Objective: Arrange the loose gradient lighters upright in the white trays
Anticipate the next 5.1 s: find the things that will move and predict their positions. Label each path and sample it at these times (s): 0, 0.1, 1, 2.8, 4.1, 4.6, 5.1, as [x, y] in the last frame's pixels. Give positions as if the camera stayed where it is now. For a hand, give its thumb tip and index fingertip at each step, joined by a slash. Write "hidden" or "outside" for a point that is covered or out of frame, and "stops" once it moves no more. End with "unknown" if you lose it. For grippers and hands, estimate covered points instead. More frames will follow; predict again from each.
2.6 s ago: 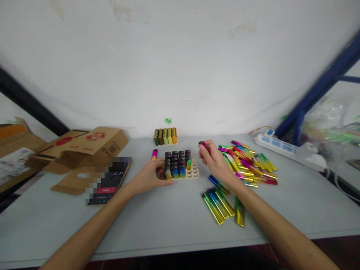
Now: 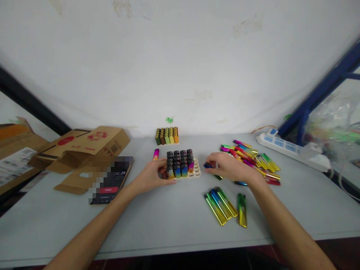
blue and gold lighter: [213, 171] [210, 165] [212, 152] [198, 165] [191, 172] stops
red and gold lighter: hidden hidden hidden hidden hidden [219, 163] [212, 151]
right hand: [206, 172]/[209, 171] [203, 164]/[206, 165] [209, 147]/[212, 156] [199, 164]/[197, 157] [207, 159]/[210, 157] [218, 164]/[219, 161] [211, 153]/[211, 152]

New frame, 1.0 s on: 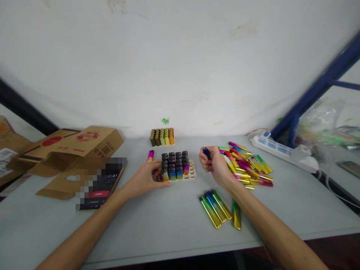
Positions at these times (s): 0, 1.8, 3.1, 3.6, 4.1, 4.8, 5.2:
blue and gold lighter: [207, 154] [193, 167] [186, 175] stops
red and gold lighter: hidden hidden hidden [214, 165] [207, 153] [208, 146] [207, 155]
right hand: [204, 149]/[208, 159] [194, 166]/[193, 159] [203, 161]/[205, 159] [213, 166]/[214, 163] [207, 155]/[207, 154] [204, 146]/[201, 150] [203, 147]/[209, 161]

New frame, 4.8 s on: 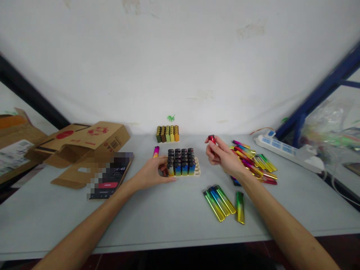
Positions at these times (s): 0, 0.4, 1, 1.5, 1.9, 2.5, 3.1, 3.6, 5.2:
red and gold lighter: [213, 143] [213, 152] [212, 152] [207, 151] [202, 152] [200, 158] [200, 154] stops
green and gold lighter: [225, 200] [225, 200] [225, 200] [225, 200] [225, 200] [225, 200] [225, 200] [215, 164] hidden
right hand: [209, 141]/[206, 146] [208, 144]/[214, 157] [207, 144]/[210, 158] [203, 144]/[196, 149] [199, 150]/[199, 148] [196, 160]/[195, 155] [221, 194]/[224, 186] [209, 163]/[211, 162] unknown

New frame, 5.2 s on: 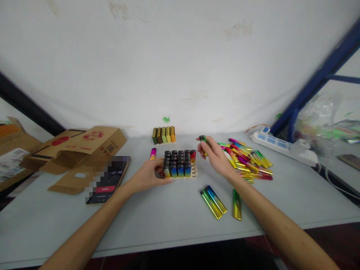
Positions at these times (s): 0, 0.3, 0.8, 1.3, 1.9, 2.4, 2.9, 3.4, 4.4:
green and gold lighter: hidden [199, 149] [195, 156] [193, 159] stops
green and gold lighter: [220, 159] [220, 159] [220, 159] [220, 159] [220, 159] [212, 158] [206, 145] [213, 148] [207, 141]

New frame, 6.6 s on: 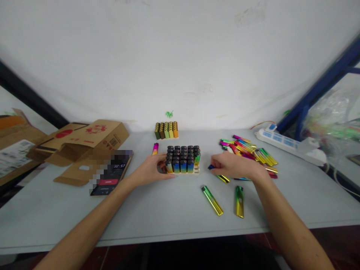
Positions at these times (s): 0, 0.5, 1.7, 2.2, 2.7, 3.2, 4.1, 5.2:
blue and gold lighter: [219, 174] [215, 140] [217, 142] [216, 143] [216, 144] [214, 137] [199, 161] [197, 162]
right hand: [212, 172]/[216, 172] [212, 139]/[209, 139] [208, 139]/[216, 152] [207, 142]/[214, 153] [205, 142]/[214, 154] [208, 136]/[206, 141] [199, 163]/[201, 159] [207, 195]/[215, 191]

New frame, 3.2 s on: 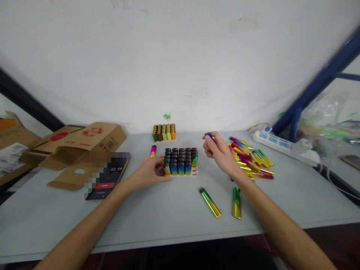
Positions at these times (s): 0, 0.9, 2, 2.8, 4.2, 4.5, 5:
blue and gold lighter: [211, 140] [196, 163] stops
green and gold lighter: [210, 202] [210, 202] [213, 199] [209, 152] [213, 138] [205, 154] [195, 167]
right hand: [205, 138]/[204, 143] [196, 165]/[198, 161] [204, 197]/[213, 193] [206, 143]/[201, 149] [205, 139]/[203, 144] [202, 152]/[199, 151] [195, 171]/[198, 163]

